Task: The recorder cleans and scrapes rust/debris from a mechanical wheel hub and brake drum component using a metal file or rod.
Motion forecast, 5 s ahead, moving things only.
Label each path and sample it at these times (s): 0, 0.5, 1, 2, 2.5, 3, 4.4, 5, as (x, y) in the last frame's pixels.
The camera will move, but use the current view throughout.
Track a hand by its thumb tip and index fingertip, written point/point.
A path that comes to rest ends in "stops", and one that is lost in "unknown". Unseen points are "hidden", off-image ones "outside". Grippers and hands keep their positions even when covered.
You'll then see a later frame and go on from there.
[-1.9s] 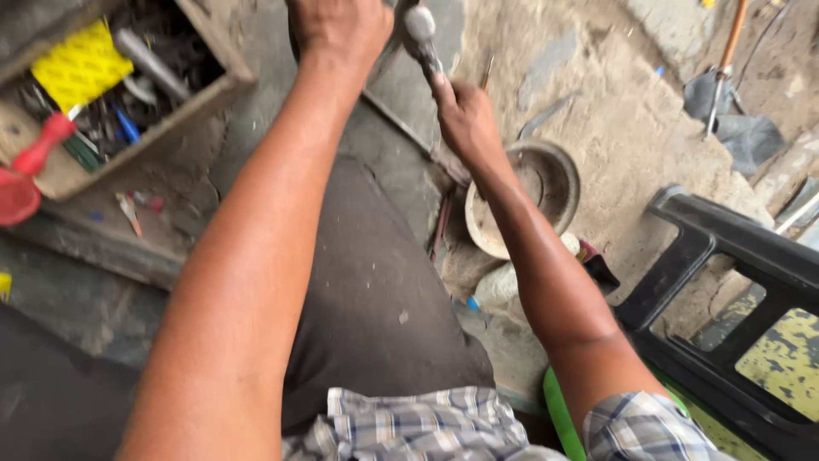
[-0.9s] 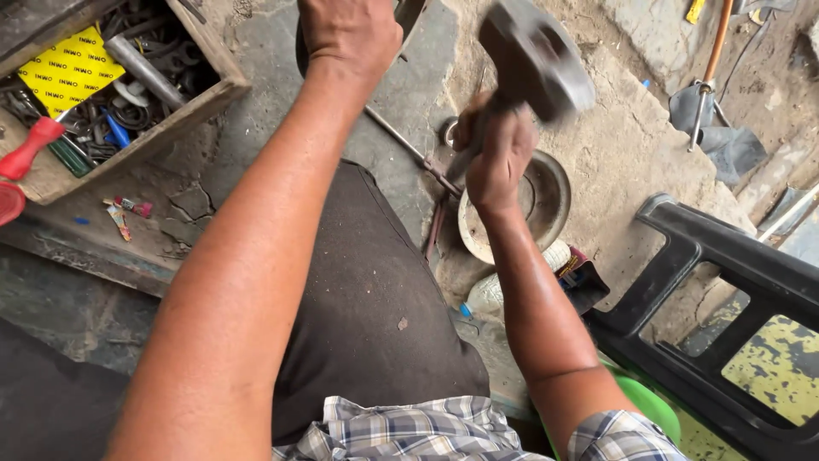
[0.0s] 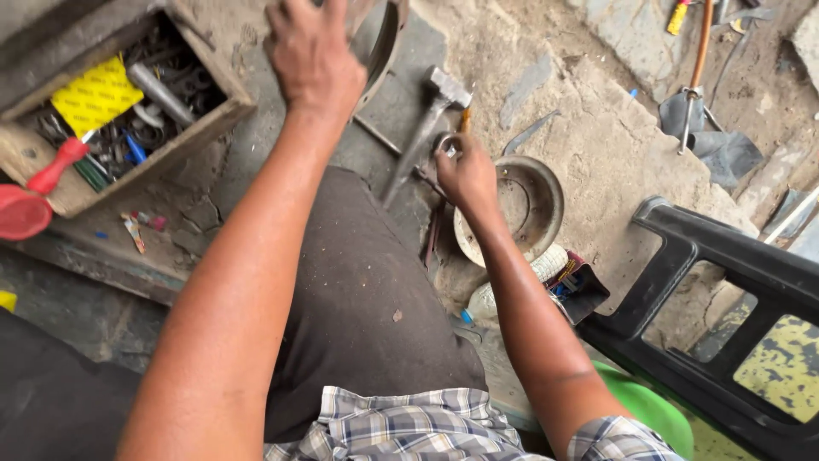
dark rusty wheel rim half with studs: (369, 45) (336, 54) (342, 30) (364, 24) (361, 6) (355, 105) hidden hidden
pale beige wheel rim half: (509, 210) (522, 209) (518, 216) (518, 207) (513, 205) (512, 206) (378, 123) (369, 123)
long flat screwdriver with dark handle: (394, 151) (394, 151) (394, 151) (384, 159) (385, 207) stops
left hand: (329, 50)/outside (309, 69)/(247, 1) (321, 53)/(249, 36) (367, 179)/(371, 154) (370, 110)/(372, 47) (318, 74)/(303, 39) (301, 99)/(285, 75) (298, 93)/(277, 58)
right hand: (442, 153)/(455, 140) (463, 215)/(477, 201) (446, 240)/(464, 226) (452, 242)/(462, 224) (452, 230)/(459, 213) (446, 233)/(455, 210) (434, 124)/(454, 106) (427, 146)/(426, 149)

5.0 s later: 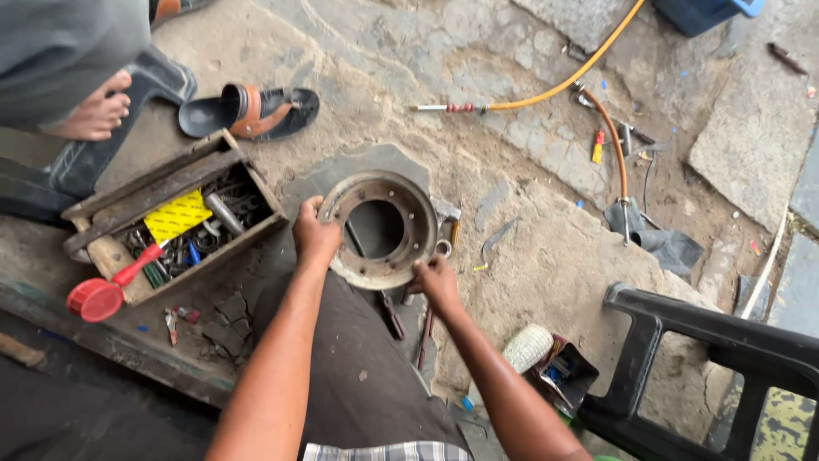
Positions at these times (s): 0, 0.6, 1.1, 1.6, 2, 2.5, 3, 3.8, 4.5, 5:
pale beige wheel rim half: (376, 229) (382, 224) (383, 222) (385, 222) (381, 223) (378, 222) (382, 227) (387, 230) (390, 233) (492, 268)
left hand: (329, 220)/(319, 199) (324, 219)/(323, 201) (324, 212)/(323, 194) (327, 216)/(327, 200) (328, 220)/(324, 205) (329, 221)/(321, 212) (324, 204)/(320, 216) (321, 202)/(330, 214) (318, 198)/(335, 209) (431, 272)/(411, 227)
right hand: (419, 258)/(419, 261) (429, 240)/(429, 244) (429, 241)/(427, 247) (433, 240)/(433, 243) (430, 242)/(429, 244) (425, 244)/(427, 244) (446, 205)/(438, 211) (434, 202)/(426, 216) (424, 221)/(426, 218) (485, 251)/(479, 238)

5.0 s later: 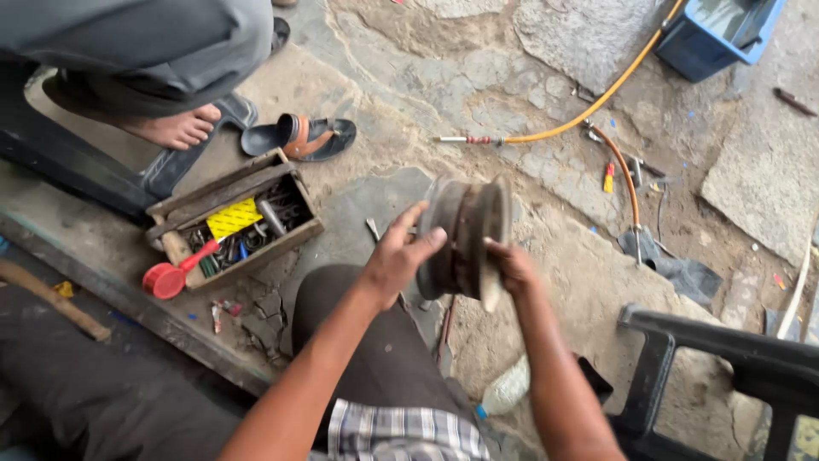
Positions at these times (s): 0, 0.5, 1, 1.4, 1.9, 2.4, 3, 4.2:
pale beige wheel rim half: (489, 243) (439, 368) (437, 353) (433, 367) (419, 368) (426, 366) (426, 351) (442, 346)
left hand: (435, 223)/(418, 199) (344, 369)/(366, 338) (334, 350)/(367, 320) (324, 353)/(357, 316) (333, 349)/(353, 319) (333, 366)/(336, 312) (332, 352)/(338, 303) (359, 323)/(366, 316)
right hand: (484, 239)/(479, 231) (506, 338)/(501, 319) (539, 325)/(500, 285) (569, 347)/(531, 298) (501, 333)/(495, 282) (560, 338)/(502, 277) (503, 335)/(506, 280) (465, 447)/(433, 403)

